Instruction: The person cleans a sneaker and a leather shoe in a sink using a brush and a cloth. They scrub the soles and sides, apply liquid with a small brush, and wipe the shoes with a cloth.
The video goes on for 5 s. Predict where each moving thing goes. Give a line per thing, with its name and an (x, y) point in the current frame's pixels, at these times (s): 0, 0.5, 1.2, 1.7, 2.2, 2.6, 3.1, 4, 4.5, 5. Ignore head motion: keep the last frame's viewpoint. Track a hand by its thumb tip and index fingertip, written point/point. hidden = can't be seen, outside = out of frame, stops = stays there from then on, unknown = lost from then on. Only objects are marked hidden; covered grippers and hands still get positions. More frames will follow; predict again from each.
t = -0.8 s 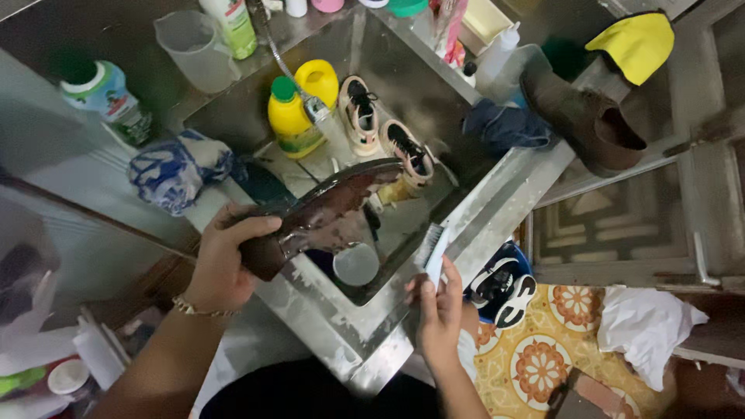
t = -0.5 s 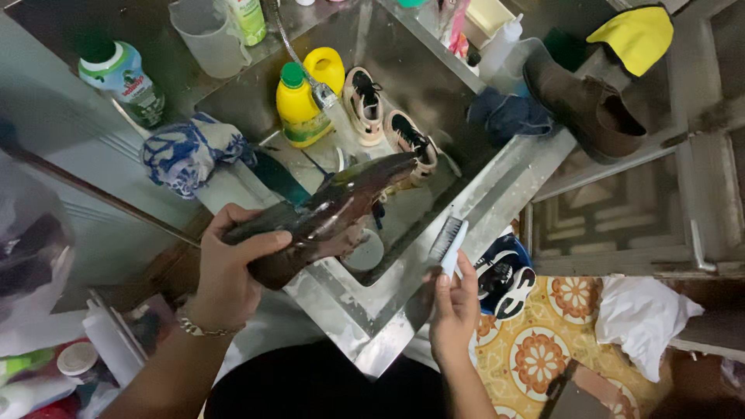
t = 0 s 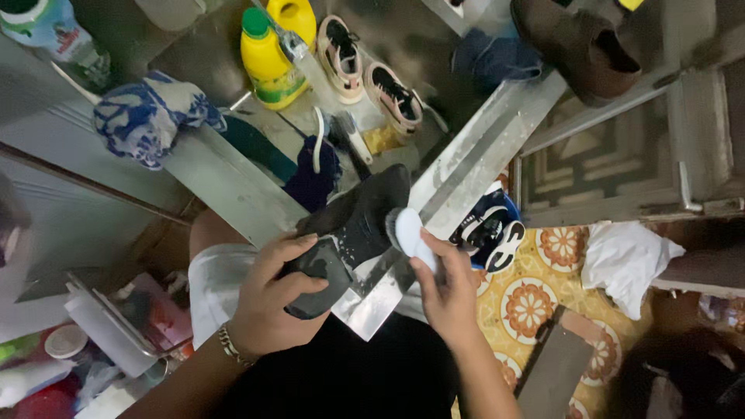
wet brown leather shoe: (347, 237) (338, 237) (342, 229) (334, 234) (337, 238) (335, 238) (335, 241) (328, 236) (328, 244) (327, 237)
small white scrub brush: (410, 236) (364, 250) (329, 300) (359, 261) (341, 310) (358, 279) (323, 315) (340, 270) (341, 307) (335, 278)
left hand: (331, 298)/(318, 283) (333, 304)/(324, 291) (340, 292)/(320, 232) (340, 293)/(315, 228) (334, 299)/(307, 224) (335, 302)/(310, 229) (333, 307)/(302, 221) (334, 302)/(303, 221) (325, 309)/(295, 220) (326, 300)/(295, 216)
right hand: (413, 260)/(424, 235) (368, 274)/(377, 249) (339, 323)/(347, 298) (359, 280)/(368, 257) (346, 326)/(352, 301) (359, 292)/(364, 266) (337, 339)/(343, 310) (346, 292)/(356, 271) (343, 325)/(347, 296) (339, 301)/(350, 272)

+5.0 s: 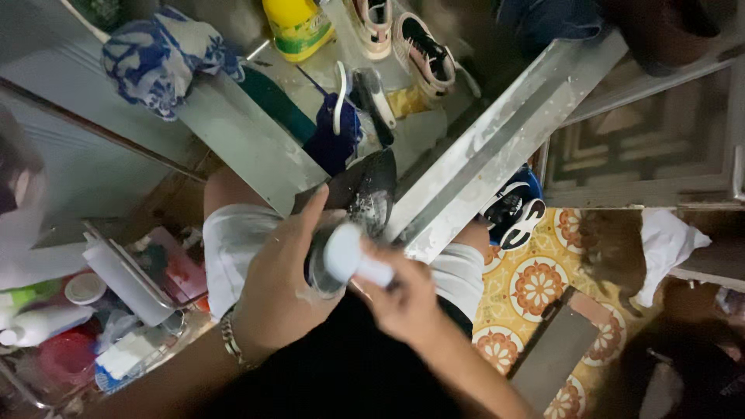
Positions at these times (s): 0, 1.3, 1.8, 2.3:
wet brown leather shoe: (349, 214) (350, 224) (363, 108) (376, 71)
small white scrub brush: (353, 256) (343, 274) (413, 186) (410, 185)
left hand: (345, 280)/(316, 190) (342, 285)/(304, 187) (358, 92)/(335, 63) (365, 31)/(372, 39)
right hand: (356, 280)/(369, 251) (349, 297)/(358, 266) (418, 204)/(436, 180) (411, 204)/(433, 179)

